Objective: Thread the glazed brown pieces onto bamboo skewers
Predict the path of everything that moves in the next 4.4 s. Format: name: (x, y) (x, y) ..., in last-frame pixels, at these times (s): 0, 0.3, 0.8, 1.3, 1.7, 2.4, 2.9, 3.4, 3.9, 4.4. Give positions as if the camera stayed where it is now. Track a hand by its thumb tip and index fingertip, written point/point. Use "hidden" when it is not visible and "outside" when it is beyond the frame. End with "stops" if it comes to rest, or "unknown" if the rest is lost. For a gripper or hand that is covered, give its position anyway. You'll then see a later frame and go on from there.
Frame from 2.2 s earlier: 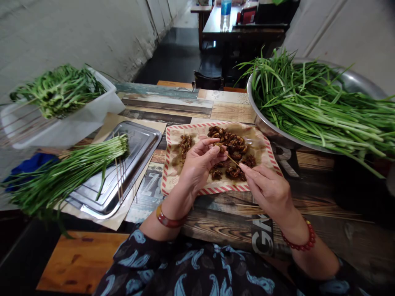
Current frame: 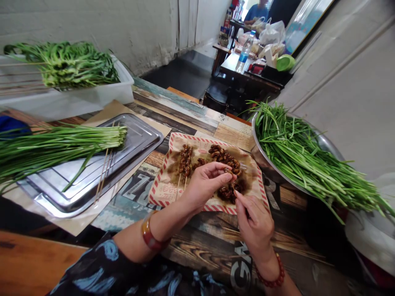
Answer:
bamboo skewer: (235, 189) (234, 189) (237, 191) (236, 193) (242, 185) (239, 189) (237, 186) (232, 186) (231, 184) (225, 187)
glazed brown piece: (231, 176) (231, 179) (236, 181) (234, 183) (241, 183) (236, 186) (235, 183) (230, 183) (230, 183) (225, 187)
glazed brown piece: hidden hidden hidden hidden hidden (198, 159) (218, 161) (222, 165) (222, 163) (214, 161)
left hand: (235, 176)/(232, 170) (238, 180)/(234, 175) (240, 183)/(239, 174) (237, 180)/(236, 175) (231, 173)/(229, 155) (201, 161)/(199, 158) (217, 161)/(216, 155) (220, 162)/(222, 157) (219, 161)/(223, 155) (219, 158)/(217, 147)
right hand: (239, 202)/(231, 193) (239, 202)/(232, 194) (240, 199)/(235, 195) (239, 200)/(235, 199) (244, 199)/(241, 196) (243, 200)/(240, 197) (243, 200)/(239, 197) (240, 200)/(234, 194) (239, 200)/(233, 193) (237, 203)/(230, 197)

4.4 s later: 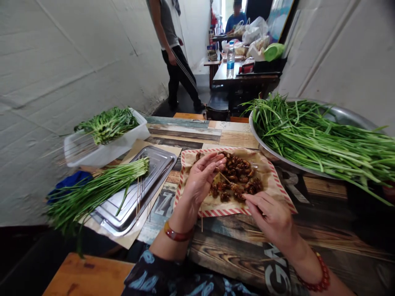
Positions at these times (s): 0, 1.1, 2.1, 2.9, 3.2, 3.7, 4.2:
left hand: (220, 164)/(218, 154) (223, 166)/(225, 164) (220, 165)/(220, 160) (220, 165)/(220, 157) (222, 168)/(221, 161) (221, 166)/(222, 156) (221, 165)/(220, 157)

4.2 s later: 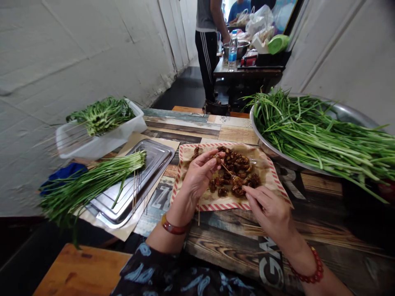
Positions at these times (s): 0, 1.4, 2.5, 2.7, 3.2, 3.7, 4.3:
glazed brown piece: (236, 181) (238, 181) (237, 182) (238, 182) (238, 183) (239, 181) (230, 169)
glazed brown piece: (219, 160) (225, 162) (224, 164) (225, 166) (227, 167) (229, 167) (225, 162)
left hand: (219, 160)/(218, 151) (228, 167)/(226, 155) (224, 163)/(223, 158) (225, 164)/(223, 159) (228, 166)/(228, 163) (231, 167)/(231, 162) (230, 168)/(233, 164)

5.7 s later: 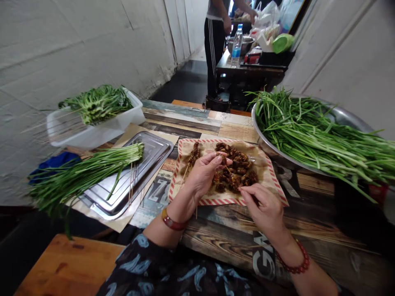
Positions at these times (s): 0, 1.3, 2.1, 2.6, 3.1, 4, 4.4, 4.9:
bamboo skewer: (235, 182) (242, 177) (237, 176) stops
glazed brown piece: hidden (206, 160) (207, 154) (210, 152) (205, 151) (207, 152) (210, 152) (212, 156)
left hand: (222, 156)/(226, 155) (204, 167)/(209, 167) (209, 153)/(214, 152) (208, 153)/(211, 149) (205, 149)/(205, 147) (207, 151)/(207, 146) (209, 153)/(210, 147) (211, 155)/(214, 148)
right hand: (245, 190)/(240, 192) (252, 187)/(246, 186) (249, 189)/(242, 187) stops

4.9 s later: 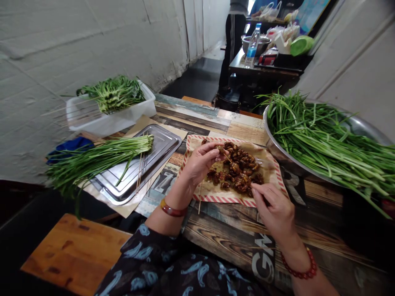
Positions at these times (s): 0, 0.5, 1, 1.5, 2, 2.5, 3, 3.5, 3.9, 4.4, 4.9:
left hand: (220, 152)/(224, 146) (224, 155)/(228, 149) (223, 150)/(226, 146) (224, 151)/(226, 148) (226, 153)/(228, 153) (226, 150)/(232, 146) (227, 152)/(231, 149) (225, 150)/(224, 150) (224, 149)/(223, 151) (218, 144)/(221, 147) (220, 147)/(223, 143)

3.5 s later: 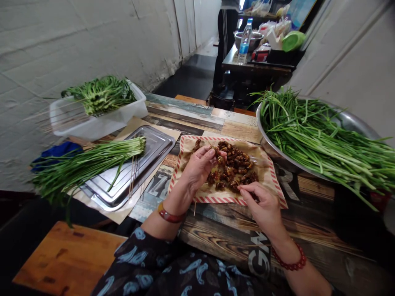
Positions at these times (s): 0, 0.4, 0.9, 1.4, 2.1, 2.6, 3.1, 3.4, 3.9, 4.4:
bamboo skewer: (233, 178) (233, 178) (233, 176) (232, 177) (238, 176) (234, 178) (237, 180) (237, 180) (238, 180) (239, 182)
glazed brown piece: (224, 164) (223, 163) (223, 160) (221, 160) (228, 156) (220, 154) (222, 155) (222, 156) (222, 156) (227, 160)
glazed brown piece: (217, 153) (216, 154) (216, 148) (214, 150) (221, 144) (212, 142) (212, 143) (213, 144) (213, 144) (220, 150)
left hand: (217, 151)/(217, 151) (217, 150)/(216, 152) (211, 145)/(214, 148) (212, 148)/(216, 144) (229, 164)/(234, 159) (226, 161)/(230, 159) (228, 165)/(233, 161) (229, 166)/(233, 163) (229, 166)/(233, 165) (233, 170)/(238, 168)

